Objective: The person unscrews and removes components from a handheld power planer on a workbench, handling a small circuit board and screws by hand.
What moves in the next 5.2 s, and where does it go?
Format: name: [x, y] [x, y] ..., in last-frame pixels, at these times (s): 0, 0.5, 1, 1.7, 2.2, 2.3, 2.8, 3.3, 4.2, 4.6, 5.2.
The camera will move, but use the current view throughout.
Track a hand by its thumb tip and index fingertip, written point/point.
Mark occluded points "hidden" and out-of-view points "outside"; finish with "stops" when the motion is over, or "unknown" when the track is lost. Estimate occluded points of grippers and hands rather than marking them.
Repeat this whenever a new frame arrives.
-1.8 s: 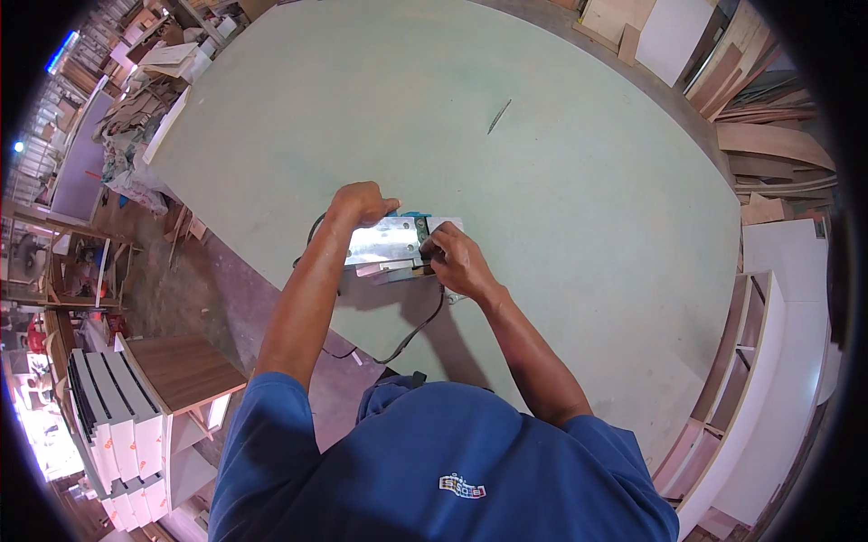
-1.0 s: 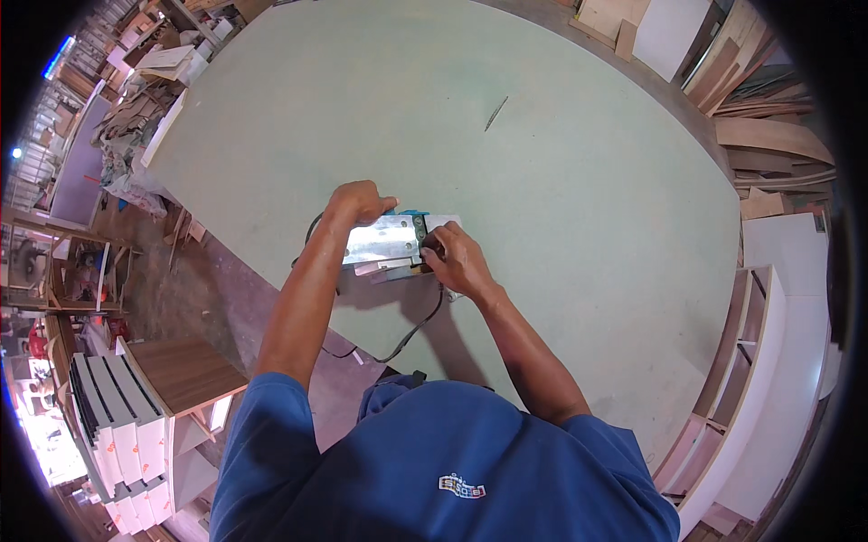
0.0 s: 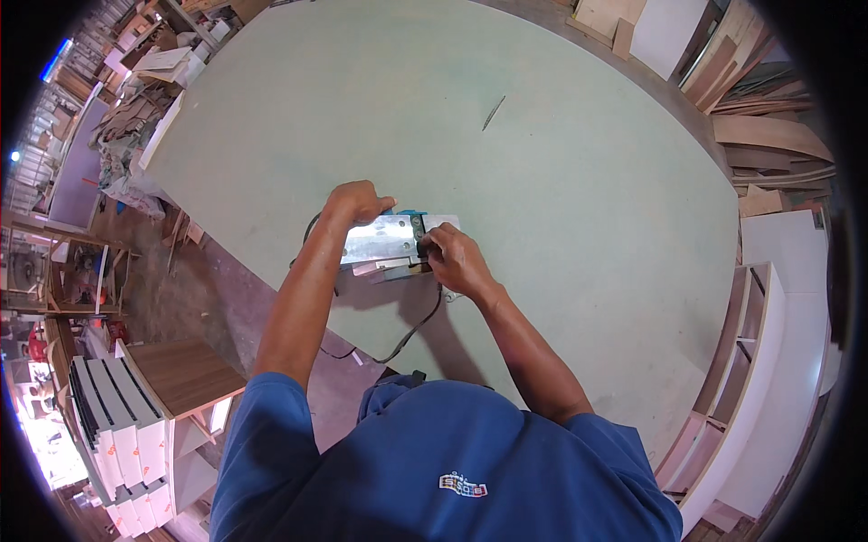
small silver wrench: [452, 295] [452, 295] [452, 295] [452, 295] [452, 295] [452, 295] [452, 295] [452, 295] [464, 296] [473, 275] [432, 246]
left hand: [397, 202]/[362, 212] [394, 204]/[366, 211] [395, 204]/[367, 211] [394, 204]/[365, 212] [394, 204]/[367, 210] [394, 204]/[367, 211] [394, 205]/[364, 211] [417, 217]/[371, 213] stops
right hand: [430, 255]/[429, 245] [430, 254]/[427, 243] [430, 254]/[425, 240] [480, 287]/[481, 280] [424, 234]/[430, 229] [424, 235]/[430, 231] [430, 240]/[427, 231] [426, 250]/[421, 237] [476, 302]/[475, 296] [469, 289]/[470, 280] [433, 252]/[437, 254]

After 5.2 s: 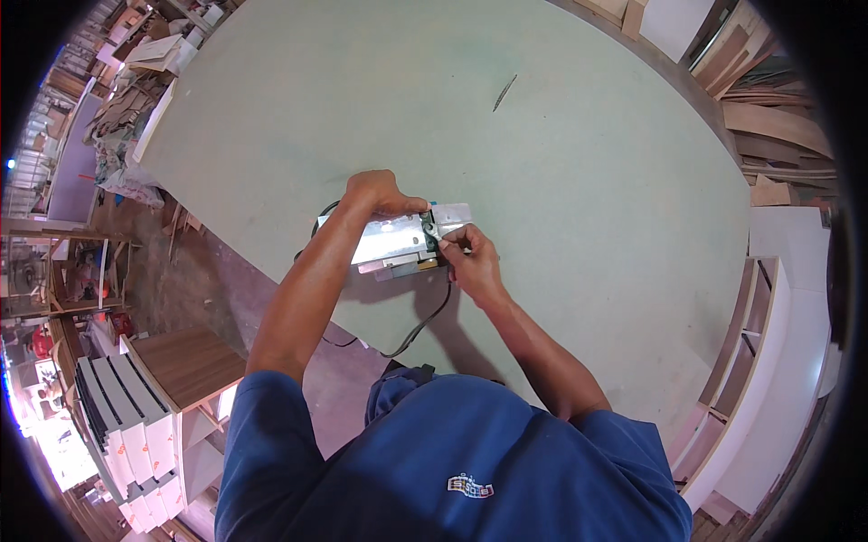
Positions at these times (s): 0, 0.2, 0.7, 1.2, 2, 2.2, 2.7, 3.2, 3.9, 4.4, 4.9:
small silver wrench: [442, 241] [440, 240] [441, 187] [442, 227] [437, 231] [444, 230] [444, 216] [436, 171] [504, 235] stops
right hand: [442, 243]/[446, 245] [440, 244]/[445, 248] [447, 189]/[445, 185] [446, 230]/[447, 229] [441, 230]/[445, 234] [447, 227]/[449, 232] [446, 218]/[447, 218] [444, 177]/[446, 177] [429, 215]/[435, 211] stops

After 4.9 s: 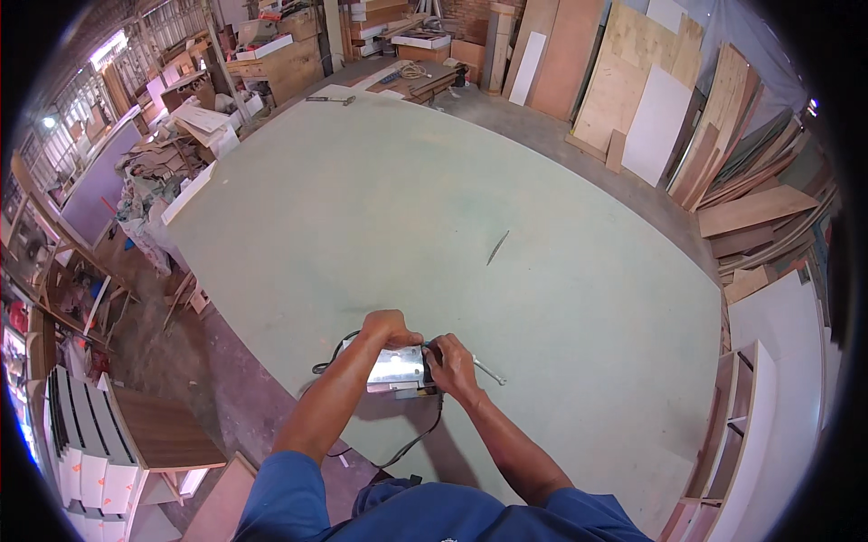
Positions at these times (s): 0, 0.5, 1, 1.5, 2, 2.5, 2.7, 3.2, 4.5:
handheld electric planer: [408, 370] [408, 369] [405, 369] [407, 369] [409, 366] [408, 365] [410, 365] [410, 366] [387, 363]
left hand: [422, 342]/[392, 335] [420, 342]/[394, 336] [420, 341]/[395, 335] [420, 341]/[392, 334] [421, 340]/[397, 335] [423, 338]/[396, 335] [422, 341]/[399, 333] [422, 341]/[399, 333] [402, 333]/[374, 331]

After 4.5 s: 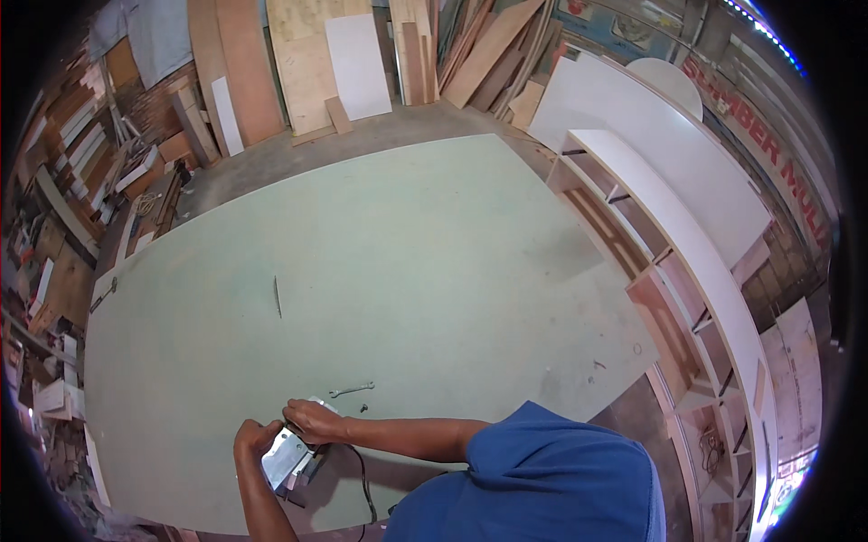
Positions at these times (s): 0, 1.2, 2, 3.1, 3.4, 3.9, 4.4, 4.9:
left hand: [278, 425]/[264, 441] [288, 420]/[270, 434] stops

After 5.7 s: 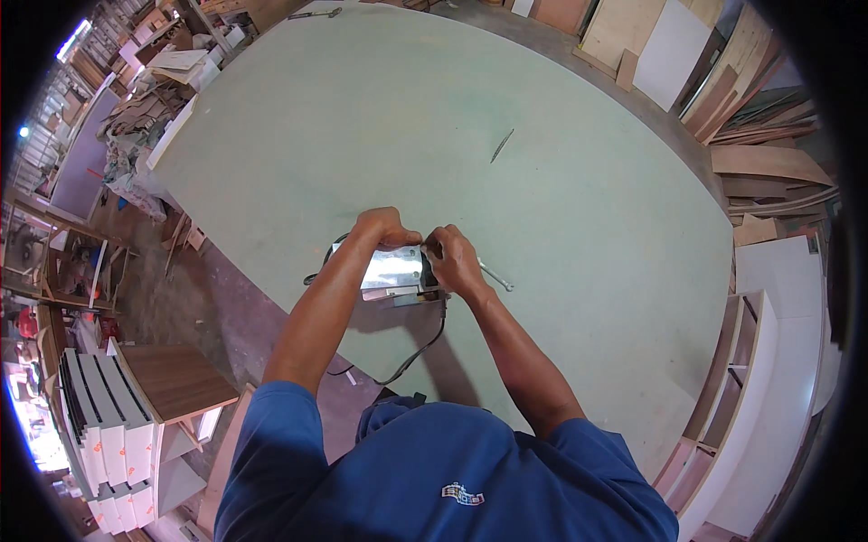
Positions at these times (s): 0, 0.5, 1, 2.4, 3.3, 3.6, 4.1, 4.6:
small dark bolt: hidden hidden hidden hidden [442, 267] [488, 254] stops
right hand: [429, 249]/[431, 244] [430, 250]/[432, 245] [429, 252]/[430, 246] [429, 254]/[428, 248] [443, 266]/[448, 263] [432, 267]/[436, 260] stops

